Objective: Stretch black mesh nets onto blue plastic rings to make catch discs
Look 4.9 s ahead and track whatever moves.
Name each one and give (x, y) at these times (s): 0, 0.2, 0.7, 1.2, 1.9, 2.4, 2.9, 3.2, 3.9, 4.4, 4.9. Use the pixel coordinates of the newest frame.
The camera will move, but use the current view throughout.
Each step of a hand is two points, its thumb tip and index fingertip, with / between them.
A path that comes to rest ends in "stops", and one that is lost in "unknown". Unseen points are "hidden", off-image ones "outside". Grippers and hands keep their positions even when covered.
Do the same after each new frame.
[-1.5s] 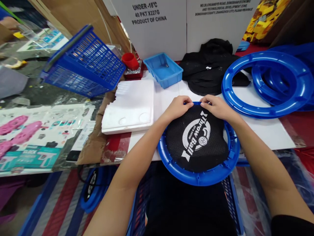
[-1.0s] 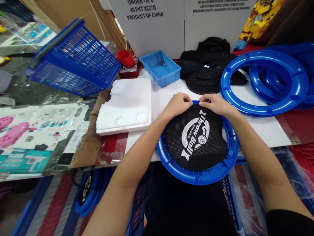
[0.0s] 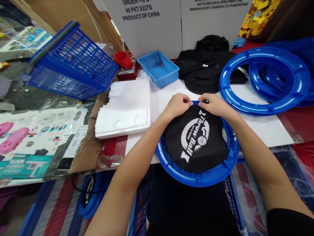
left hand: (192, 103)/(191, 106) (193, 103)/(192, 106) (193, 105)/(193, 106) (185, 107)/(185, 107) (195, 119)/(195, 110) (191, 118)/(189, 113) (186, 106)/(186, 107) (187, 105)/(187, 105) (193, 107)/(195, 107) (192, 102)/(194, 99) (190, 102)/(193, 103)
right hand: (200, 104)/(199, 105) (200, 104)/(199, 105) (200, 104)/(199, 106) (200, 111)/(195, 101) (207, 126)/(211, 120) (205, 116)/(206, 114) (206, 105)/(205, 106) (206, 104)/(204, 107) (198, 108)/(196, 108) (199, 101)/(198, 104) (199, 102)/(200, 105)

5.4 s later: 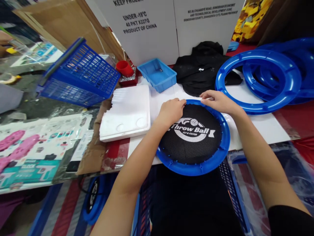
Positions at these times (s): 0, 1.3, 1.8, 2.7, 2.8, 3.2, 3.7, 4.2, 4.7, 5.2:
blue ring with black mesh net: (192, 137) (200, 141) (199, 142) (197, 147) (197, 147) (196, 147) (196, 147) (195, 137) stops
blue plastic ring: (258, 81) (258, 81) (258, 81) (258, 81) (258, 81) (258, 81) (258, 81) (258, 81) (259, 84) outside
left hand: (183, 107)/(186, 107) (188, 105)/(189, 108) (188, 107)/(189, 103) (188, 109)/(189, 109) (189, 110)/(189, 109) (187, 110)/(191, 110) (190, 111)/(194, 111) (199, 120)/(200, 105) (211, 136)/(211, 118) (207, 197)/(205, 165)
right hand: (201, 101)/(200, 102) (200, 105)/(201, 106) (200, 106)/(201, 108) (194, 109)/(195, 111) (195, 110)/(195, 111) (195, 108)/(195, 110) (196, 106)/(196, 108) (209, 97)/(205, 96) (219, 96)/(222, 86) outside

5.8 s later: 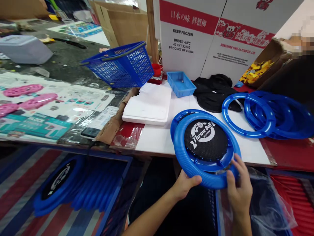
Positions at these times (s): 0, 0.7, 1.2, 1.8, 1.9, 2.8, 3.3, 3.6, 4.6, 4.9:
blue ring with black mesh net: (201, 140) (206, 146) (202, 144) (208, 151) (208, 164) (194, 156) (204, 156) (206, 160) (209, 160) (210, 158)
blue plastic ring: (207, 151) (212, 153) (212, 157) (214, 155) (215, 155) (209, 148) (208, 150) (210, 156) (216, 159) (217, 159)
left hand: (198, 178)/(200, 164) (197, 209)/(211, 186) (173, 152)/(191, 155) (178, 162)/(190, 166) (181, 170)/(192, 170) (222, 197)/(203, 154) (230, 190)/(207, 146) (231, 189)/(211, 144) (229, 185)/(212, 145) (226, 181)/(211, 144)
right hand: (227, 172)/(234, 160) (216, 186)/(206, 176) (214, 194)/(211, 174) (215, 192)/(214, 172) (222, 195)/(218, 170) (239, 189)/(223, 160) (254, 195)/(232, 164) (260, 199)/(234, 164) (240, 189)/(226, 163) (239, 188)/(227, 161)

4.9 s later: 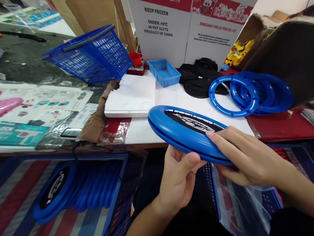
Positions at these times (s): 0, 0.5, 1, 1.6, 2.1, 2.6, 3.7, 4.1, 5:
blue ring with black mesh net: (194, 137) (197, 137) (196, 138) (198, 135) (193, 134) (191, 133) (187, 138) (187, 133) (211, 121)
blue plastic ring: (195, 133) (197, 133) (198, 131) (198, 134) (193, 134) (191, 133) (187, 138) (187, 133) (211, 120)
left hand: (200, 148)/(191, 122) (199, 149)/(193, 126) (202, 149)/(193, 124) (190, 150)/(191, 146) (187, 149)/(183, 146) (184, 151)/(178, 147) (174, 157)/(167, 148) (182, 157)/(175, 149) (189, 137)/(198, 121)
right hand: (219, 156)/(203, 133) (222, 158)/(208, 137) (222, 159)/(205, 136) (213, 160)/(200, 150) (203, 164)/(209, 150) (220, 150)/(217, 146) (217, 146)/(216, 144) (215, 144)/(212, 142) (225, 139)/(222, 122)

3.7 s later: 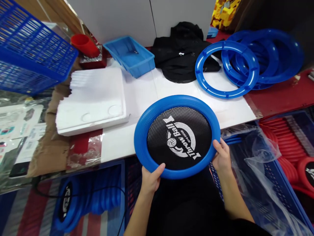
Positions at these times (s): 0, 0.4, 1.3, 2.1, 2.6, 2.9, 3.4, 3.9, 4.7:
blue ring with black mesh net: (178, 136) (176, 131) (190, 130) (161, 125) (202, 124) (184, 137) (153, 136) (155, 131) (179, 139)
blue plastic ring: (178, 136) (176, 131) (190, 127) (160, 121) (202, 120) (184, 133) (153, 131) (154, 125) (178, 134)
left hand: (165, 162)/(158, 151) (174, 162)/(167, 152) (164, 158)/(163, 142) unknown
right hand: (213, 140)/(212, 137) (210, 139)/(208, 135) (218, 147)/(208, 130) (193, 138)/(180, 116) (212, 148)/(197, 106) (219, 148)/(211, 121) (173, 166)/(163, 112) (209, 140)/(198, 111) (207, 152)/(194, 130)

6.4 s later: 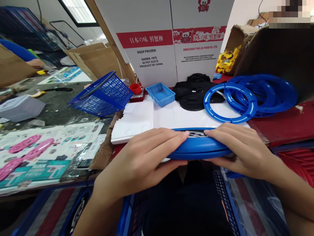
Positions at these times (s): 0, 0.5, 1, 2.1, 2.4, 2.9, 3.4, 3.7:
blue ring with black mesh net: (197, 144) (194, 142) (201, 145) (206, 138) (202, 138) (185, 144) (197, 148) (196, 146)
blue plastic ring: (197, 141) (194, 140) (201, 142) (206, 136) (201, 135) (185, 141) (197, 146) (196, 144)
left hand: (179, 159)/(190, 136) (168, 153)/(174, 132) (177, 155)/(187, 138) (174, 148)/(180, 132) (169, 147)/(172, 131) (161, 154)/(167, 139) (185, 167)/(187, 139) (189, 160)/(190, 142)
right hand: (209, 155)/(205, 136) (221, 154)/(219, 133) (221, 155)/(218, 138) (229, 144)/(228, 128) (224, 141)/(224, 127) (207, 155)/(201, 130) (212, 157)/(205, 138) (205, 162)/(202, 139)

